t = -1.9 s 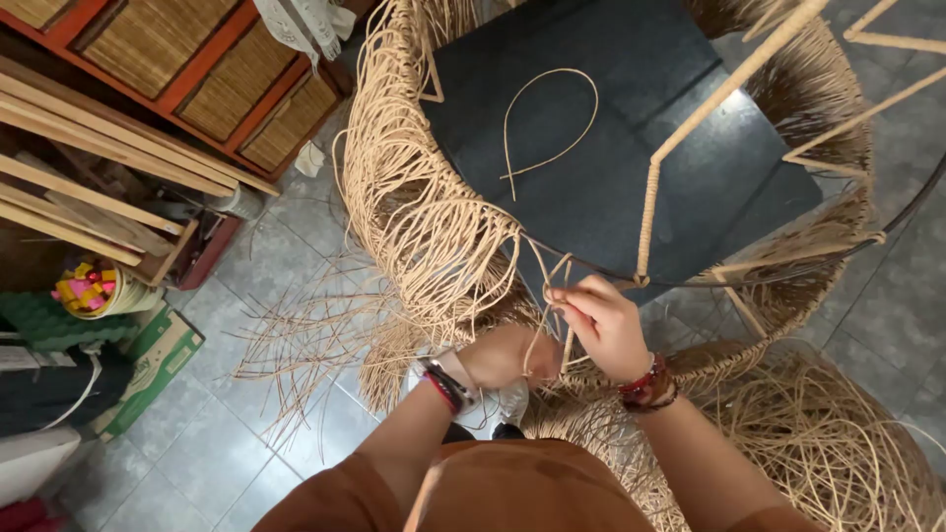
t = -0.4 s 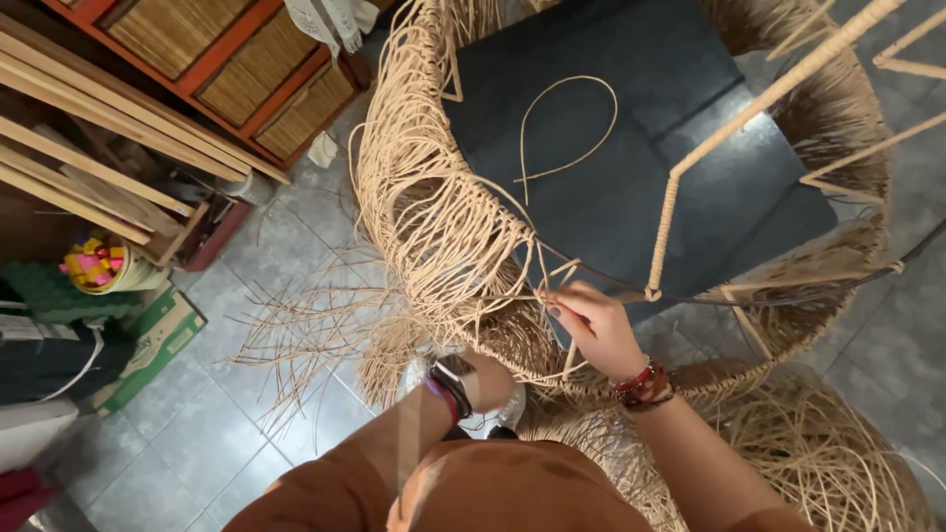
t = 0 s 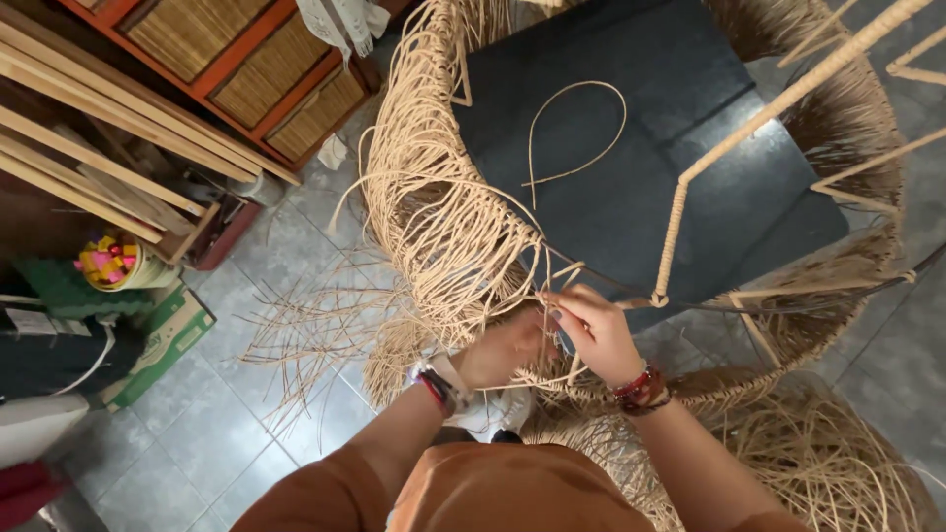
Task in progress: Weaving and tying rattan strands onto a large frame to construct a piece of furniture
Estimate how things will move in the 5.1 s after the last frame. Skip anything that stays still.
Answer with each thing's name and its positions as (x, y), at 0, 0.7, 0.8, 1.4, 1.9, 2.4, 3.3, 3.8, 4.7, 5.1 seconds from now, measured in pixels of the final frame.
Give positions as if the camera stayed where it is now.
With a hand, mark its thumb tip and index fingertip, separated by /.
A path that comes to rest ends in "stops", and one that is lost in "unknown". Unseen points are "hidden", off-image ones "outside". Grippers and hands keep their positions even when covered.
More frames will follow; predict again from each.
long tan rattan strand: (541, 297) (538, 296) (538, 296) (537, 295) (535, 294) (534, 289) (543, 293) (556, 253) (541, 280) (512, 266)
left hand: (538, 357)/(548, 346) (545, 373)/(551, 366) (545, 369)/(556, 360) (530, 355)/(545, 356) (540, 333)/(555, 334) (513, 363)/(506, 361) (558, 289)/(563, 281) (562, 206)/(557, 207) (525, 318)/(542, 324) (510, 309)/(511, 280)
right hand: (554, 308)/(541, 293) (550, 310)/(537, 296) (550, 310)/(538, 297) (551, 309)/(537, 296) (549, 305)/(533, 293) (550, 305)/(535, 293) (552, 314)/(538, 312) (563, 322)/(546, 321) (557, 316)/(554, 330) (538, 247)/(540, 245)

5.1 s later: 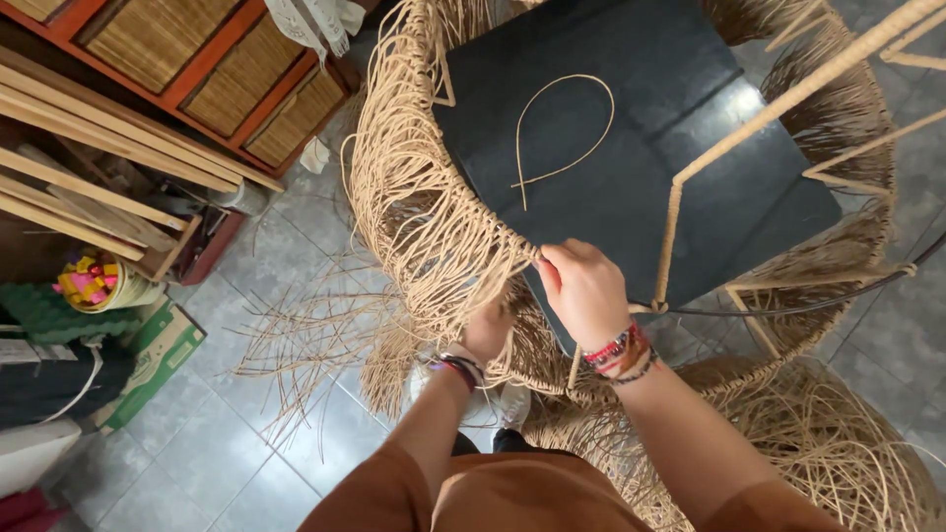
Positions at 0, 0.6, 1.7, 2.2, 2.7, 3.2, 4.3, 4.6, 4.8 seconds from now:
left hand: (514, 320)/(513, 290) (494, 377)/(503, 376) outside outside outside outside outside outside outside
right hand: (541, 260)/(543, 258) (605, 438)/(626, 399) outside outside outside outside outside outside outside

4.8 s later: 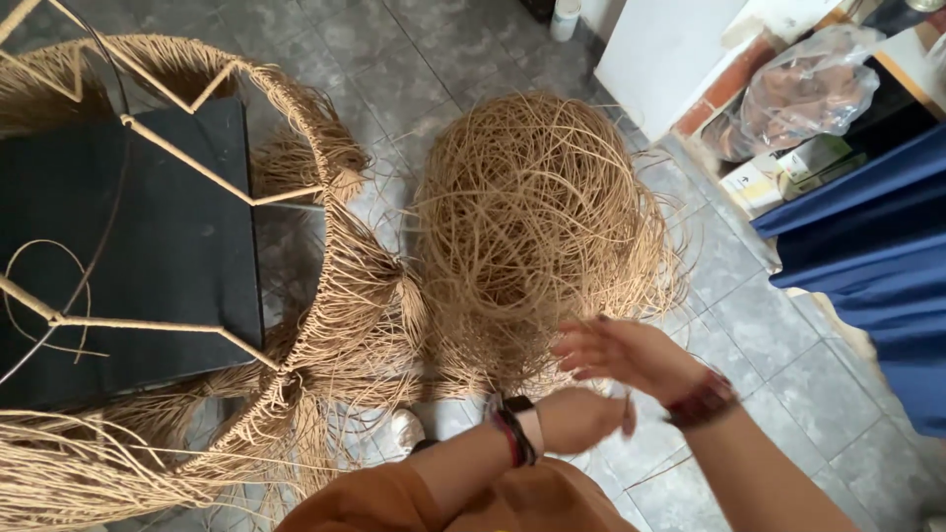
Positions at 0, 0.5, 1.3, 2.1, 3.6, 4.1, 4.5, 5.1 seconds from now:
long tan rattan strand: (624, 402) (629, 362) (622, 345) (631, 289) (504, 340) (343, 436) (191, 490) outside
left hand: (615, 403)/(617, 420) (530, 238)/(548, 238) (577, 361)/(603, 352) (576, 391)/(589, 399) (427, 284)/(458, 285) (269, 419)/(309, 399) (115, 523)/(181, 505) outside
right hand: (594, 320)/(561, 328) (636, 372)/(628, 391) (633, 337)/(590, 343) (640, 292)/(625, 313) (525, 346)/(516, 376) (376, 413)/(376, 437) (288, 459)/(320, 476) (164, 523)/outside

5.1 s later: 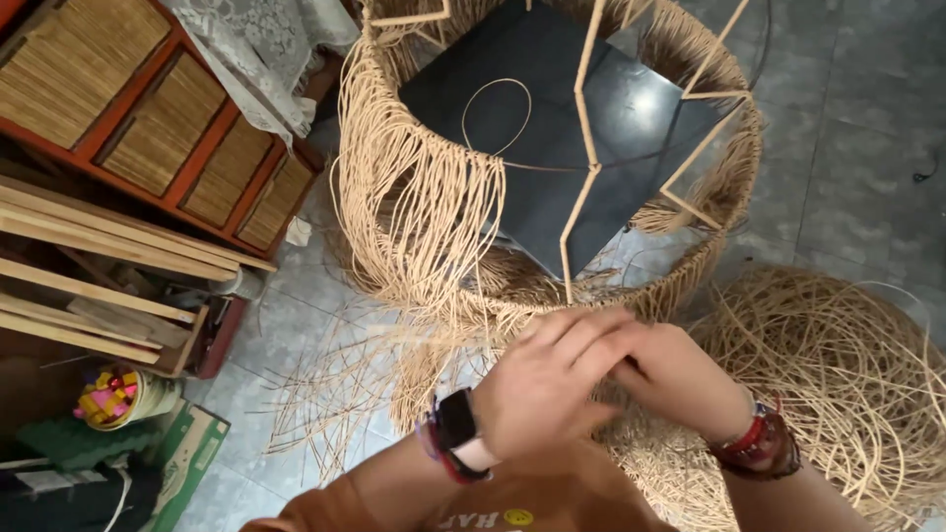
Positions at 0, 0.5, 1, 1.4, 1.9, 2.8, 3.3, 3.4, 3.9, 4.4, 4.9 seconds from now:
long tan rattan strand: (584, 355) (552, 340) (515, 330) (518, 285) (519, 291) (537, 252) (542, 249) (541, 248) (560, 235) (515, 157) (544, 192)
left hand: (613, 396)/(633, 328) (495, 361)/(490, 286) (463, 353)/(459, 277) (417, 331)/(424, 304) (431, 327)/(434, 289) (479, 310)/(490, 291) (504, 262)/(512, 261) (502, 260)/(509, 262) (510, 235)/(523, 220) (535, 200)/(525, 153) (540, 228)/(541, 229)
right hand: (612, 358)/(591, 359) (597, 351)/(603, 360) (571, 337)/(583, 347) (595, 313)/(609, 322) (575, 296)/(589, 307) (581, 244)/(597, 248) (598, 234)/(570, 237) (593, 234)/(572, 238) (603, 220)/(592, 224) (545, 155)/(542, 155) (551, 217)/(533, 207)

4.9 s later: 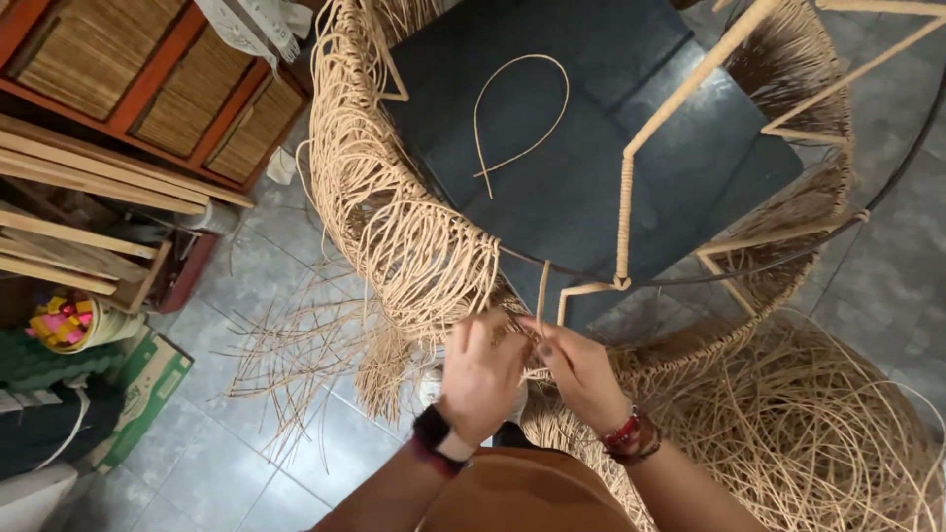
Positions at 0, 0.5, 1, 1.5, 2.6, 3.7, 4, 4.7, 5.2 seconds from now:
long tan rattan strand: (541, 299) (559, 299) (543, 314) (550, 313) (540, 314) (523, 309) (521, 308) (508, 307) (511, 309)
left hand: (525, 347)/(525, 347) (559, 291)/(563, 283) (530, 321)/(535, 318) (543, 340)/(542, 334) (532, 344)/(528, 346) (539, 356)/(550, 361) (537, 357)/(545, 364) (522, 408)/(518, 414) (517, 366)/(521, 383)
right hand: (541, 341)/(522, 316) (569, 310)/(568, 296) (561, 330)/(553, 325) (558, 332)/(551, 329) (549, 328)/(540, 323) (539, 317)/(530, 310) (533, 319)/(525, 310) (526, 320)/(517, 314) (523, 315)/(515, 311)

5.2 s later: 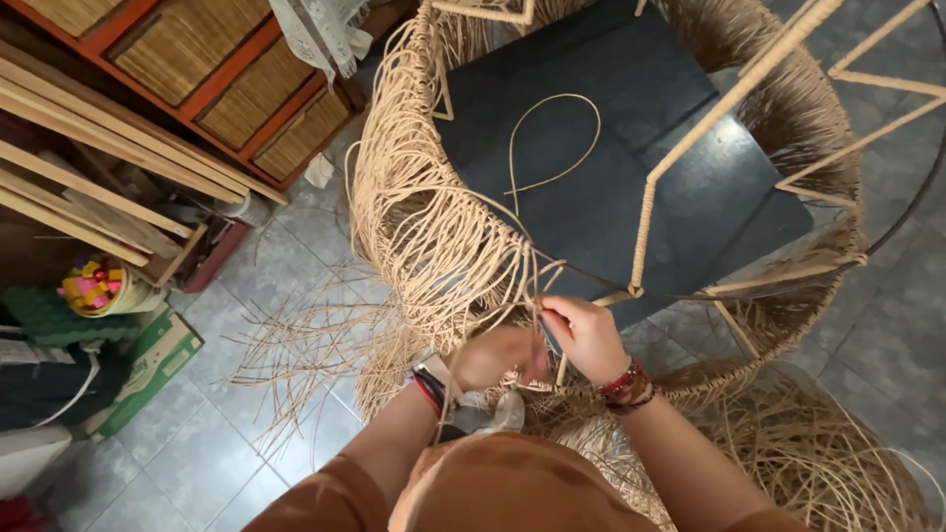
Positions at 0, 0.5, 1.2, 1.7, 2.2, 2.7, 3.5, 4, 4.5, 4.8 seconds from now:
long tan rattan strand: (532, 303) (529, 300) (527, 301) (522, 299) (522, 299) (549, 275) (544, 260) (537, 277) (534, 295) (504, 275)
left hand: (532, 357)/(533, 375) (510, 373)/(512, 379) (523, 349)/(529, 362) (498, 362)/(500, 345) (483, 348)/(485, 333) (549, 261)/(543, 261) (540, 200)/(539, 203) (523, 288)/(537, 284) (534, 300)/(542, 309) (491, 325)/(493, 302)
right hand: (543, 310)/(536, 304) (545, 312)/(539, 305) (541, 308)/(534, 305) (539, 311)/(533, 306) (536, 310)/(530, 305) (564, 315)/(553, 303) (554, 346)/(543, 343) (545, 352)/(530, 342) (569, 291)/(568, 283) (529, 255)/(529, 249)

